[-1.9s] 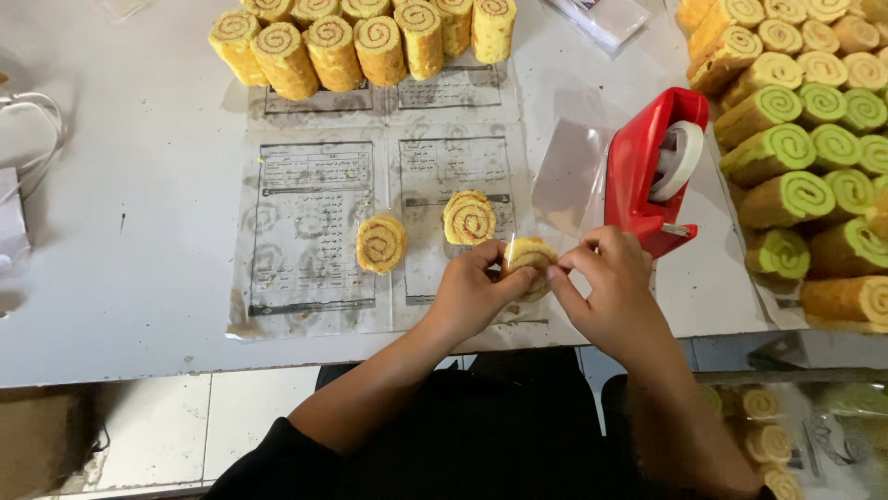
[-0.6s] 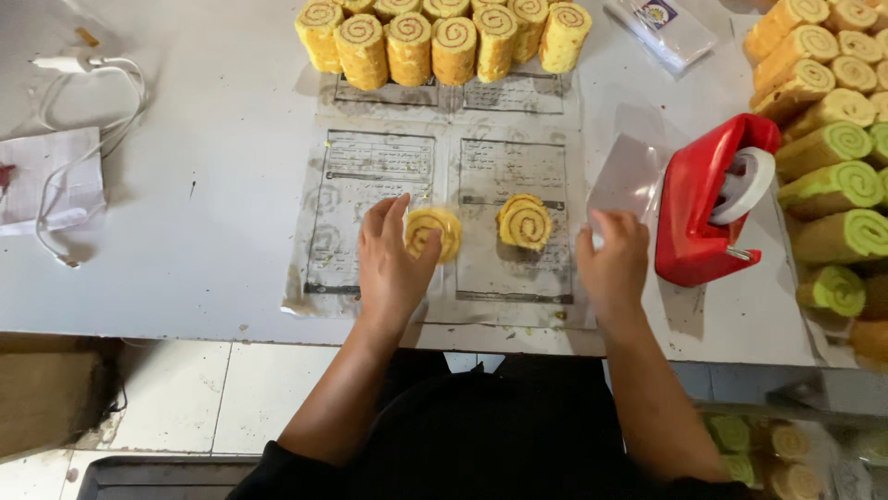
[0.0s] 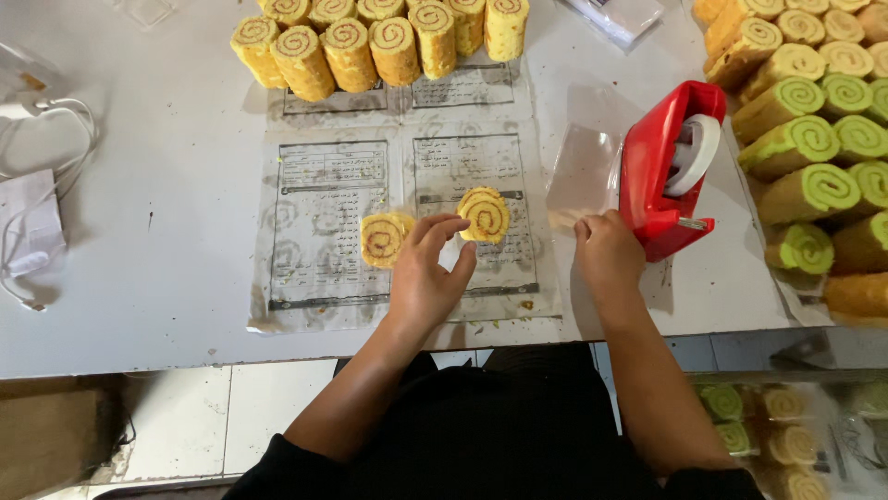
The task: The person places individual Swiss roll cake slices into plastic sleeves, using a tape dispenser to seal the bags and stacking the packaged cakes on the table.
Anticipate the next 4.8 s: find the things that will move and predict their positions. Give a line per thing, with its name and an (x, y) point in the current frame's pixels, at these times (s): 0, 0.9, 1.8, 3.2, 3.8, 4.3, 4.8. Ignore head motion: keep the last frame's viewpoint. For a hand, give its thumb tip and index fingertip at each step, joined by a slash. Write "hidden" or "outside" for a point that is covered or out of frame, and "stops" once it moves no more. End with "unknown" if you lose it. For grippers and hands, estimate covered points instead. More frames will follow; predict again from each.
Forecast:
yellow Swiss roll slice: (483, 214) (483, 214) (485, 252) (491, 273) (488, 270) (488, 272) (485, 260)
clear plastic sleeve: (581, 181) (497, 251) (460, 257) (492, 274) (494, 272) stops
left hand: (469, 246)/(468, 224) (452, 229)/(477, 223) (426, 253)/(459, 216) (485, 265)/(492, 253) (495, 277)/(497, 254) (496, 280)/(498, 263) (494, 272)/(497, 246)
right hand: (578, 225)/(583, 229) (515, 264)/(513, 247) (471, 284)/(491, 212) (518, 292)/(511, 264) (488, 293)/(516, 258) (490, 296)/(512, 250) (513, 307)/(512, 309)

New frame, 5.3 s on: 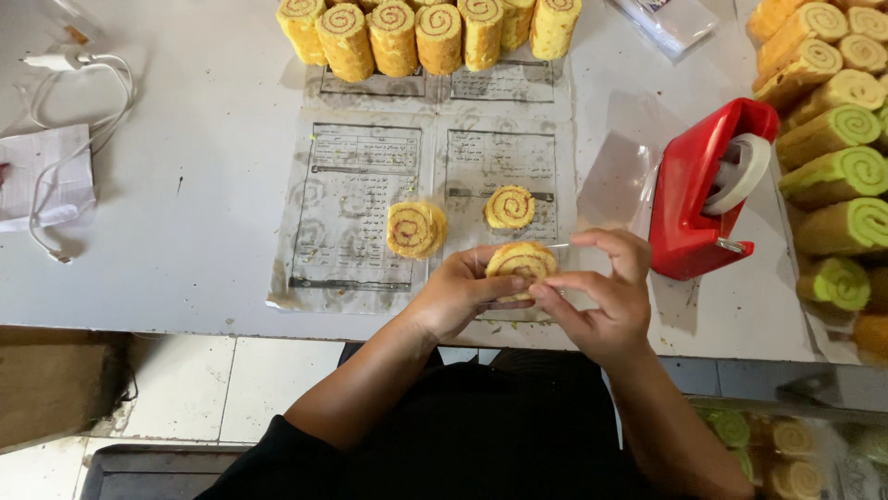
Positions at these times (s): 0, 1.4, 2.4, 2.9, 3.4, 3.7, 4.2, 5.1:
yellow Swiss roll slice: (522, 267) (561, 261) (594, 274) (644, 283) (629, 278) (620, 286) (591, 313) (572, 327)
clear plastic sleeve: (527, 268) (561, 262) (595, 273) (651, 286) (636, 280) (626, 288) (595, 315) (575, 331)
left hand: (529, 285)/(533, 255) (526, 267)/(518, 269) (597, 274)/(584, 261) (609, 280)/(595, 272) (602, 275)/(590, 265) (595, 280)/(584, 271) (580, 307)/(571, 292) (567, 323)/(569, 301)
right hand: (538, 279)/(548, 285) (573, 260)/(625, 248) (605, 270)/(608, 261) (720, 234)/(724, 241) (713, 268)/(715, 278) (724, 267)/(720, 282) (611, 323)/(623, 328) (582, 318)/(583, 317)

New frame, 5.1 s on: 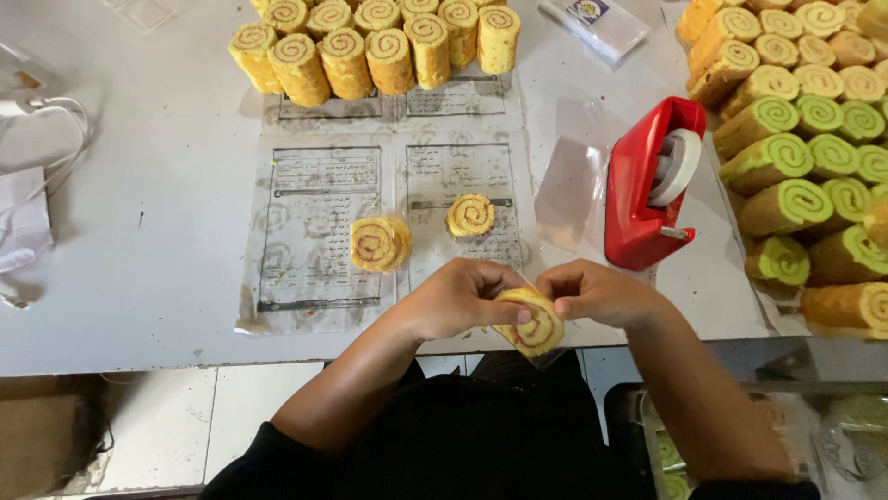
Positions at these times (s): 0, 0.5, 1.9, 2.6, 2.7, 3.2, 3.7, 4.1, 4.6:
yellow Swiss roll slice: (529, 321) (462, 271) (365, 236) (367, 211) stops
yellow Swiss roll slice: (470, 215) (470, 215) (470, 215) (470, 215) (470, 215) (470, 215) (470, 213) (455, 217) (513, 210)
clear plastic sleeve: (531, 324) (461, 272) (361, 237) (366, 213) stops
clear plastic sleeve: hidden hidden (567, 189) (567, 189) (569, 190) (500, 239) (393, 229) (384, 240) (417, 239)
left hand: (532, 320)/(533, 299) (462, 270)/(452, 241) (370, 237)/(362, 224) (401, 230)/(390, 198) (424, 235)/(418, 204) (472, 246)/(471, 221) (401, 237)/(397, 204) (392, 238)/(381, 192) (405, 241)/(410, 192)
right hand: (546, 314)/(550, 314) (484, 275)/(499, 247) (411, 258)/(411, 230) (559, 232)/(579, 224) (556, 233)/(573, 223) (515, 253)/(514, 238) (458, 230)/(494, 207) (447, 224)/(473, 204) (527, 213)/(532, 187)

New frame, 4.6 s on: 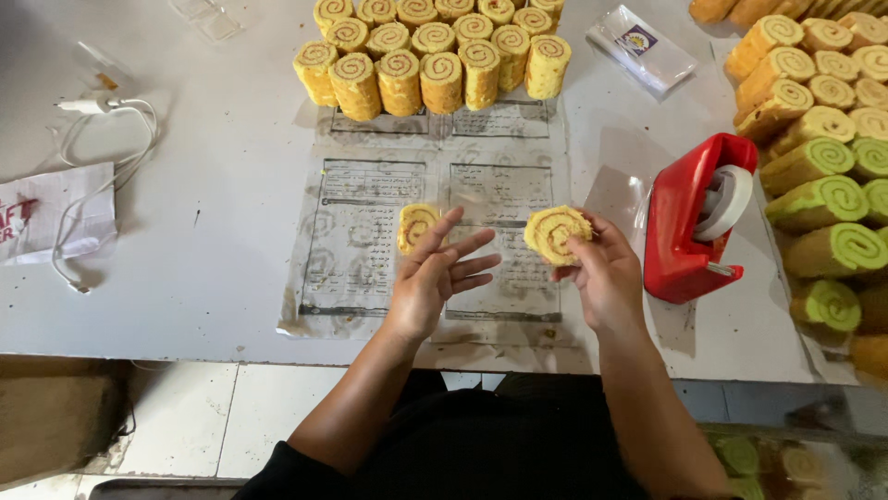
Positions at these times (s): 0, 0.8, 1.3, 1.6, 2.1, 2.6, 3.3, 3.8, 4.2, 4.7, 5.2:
yellow Swiss roll slice: (558, 235) (518, 268) (528, 287) (526, 291) (527, 288) (519, 283) (520, 286) (517, 283) (516, 284) (510, 277) (523, 286)
clear plastic sleeve: (465, 257) (516, 264) (526, 288) (527, 289) (533, 289) (528, 286) (525, 286) (528, 285) (527, 287) (519, 283) (527, 287)
left hand: (451, 258)/(458, 210) (483, 271)/(502, 252) (479, 274)/(517, 268) (511, 285)/(518, 273) (512, 286)/(519, 270) (508, 286)/(513, 260) (520, 284)/(514, 266) (520, 290)/(513, 260) (520, 293)/(512, 261) (514, 289)/(507, 256) (526, 297)/(520, 270)
right hand: (572, 238)/(578, 213) (565, 238)/(558, 223) (565, 281)/(547, 272) (557, 299)/(536, 279) (531, 314)/(553, 275) (573, 293)/(568, 261) (544, 289)/(547, 295) (520, 309)/(550, 275) (523, 316)/(555, 270) (538, 331)/(536, 333) (541, 288)/(549, 294)

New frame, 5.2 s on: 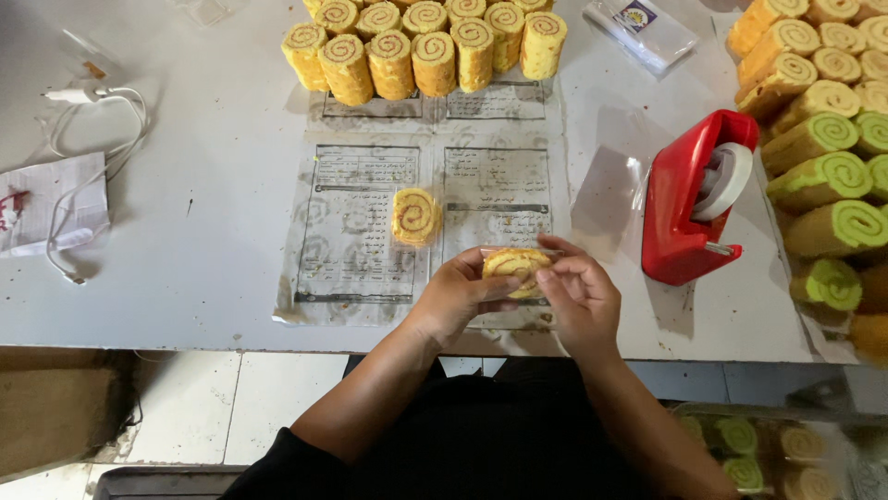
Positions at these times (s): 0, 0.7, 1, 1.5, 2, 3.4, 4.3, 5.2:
yellow Swiss roll slice: (518, 271) (543, 268) (542, 271) (555, 274) (596, 284) (583, 310) (529, 319) (403, 218)
clear plastic sleeve: (520, 271) (543, 269) (542, 273) (555, 275) (599, 286) (586, 312) (533, 320) (403, 219)
left hand: (521, 282)/(515, 255) (513, 265)/(506, 270) (516, 263)/(507, 272) (543, 281)/(524, 247) (587, 281)/(574, 262) (576, 308)/(572, 285) (533, 323)/(532, 296) (391, 220)/(377, 206)
right hand: (536, 271)/(543, 278) (564, 261)/(590, 258) (574, 263)/(584, 268) (585, 263)/(593, 271) (710, 273)/(718, 273) (620, 335)/(633, 341) (547, 315)/(542, 310) (424, 207)/(447, 200)

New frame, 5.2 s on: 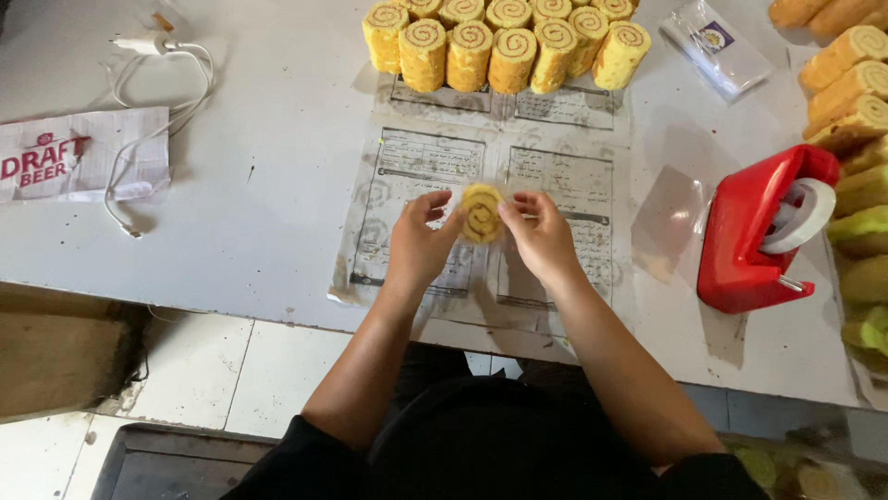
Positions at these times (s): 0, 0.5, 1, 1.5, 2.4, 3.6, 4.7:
yellow Swiss roll slice: (480, 212) (463, 175) (457, 167) stops
tall yellow Swiss roll stack: (552, 56) (552, 56) (552, 56) (553, 58) (547, 73) (573, 239) (574, 237)
clear plastic sleeve: (480, 214) (463, 178) (457, 170) stops
left hand: (464, 213)/(446, 197) (446, 171)/(446, 178) (473, 159)/(468, 133) (556, 102)/(538, 76) (538, 123)/(527, 86) (537, 266)/(547, 227) (524, 268)/(529, 231)
right hand: (498, 204)/(515, 200) (469, 183)/(482, 170) (524, 156)/(532, 151) (561, 104)/(575, 78) (553, 116)/(567, 81) (577, 290)/(583, 238) (685, 245)/(683, 245)

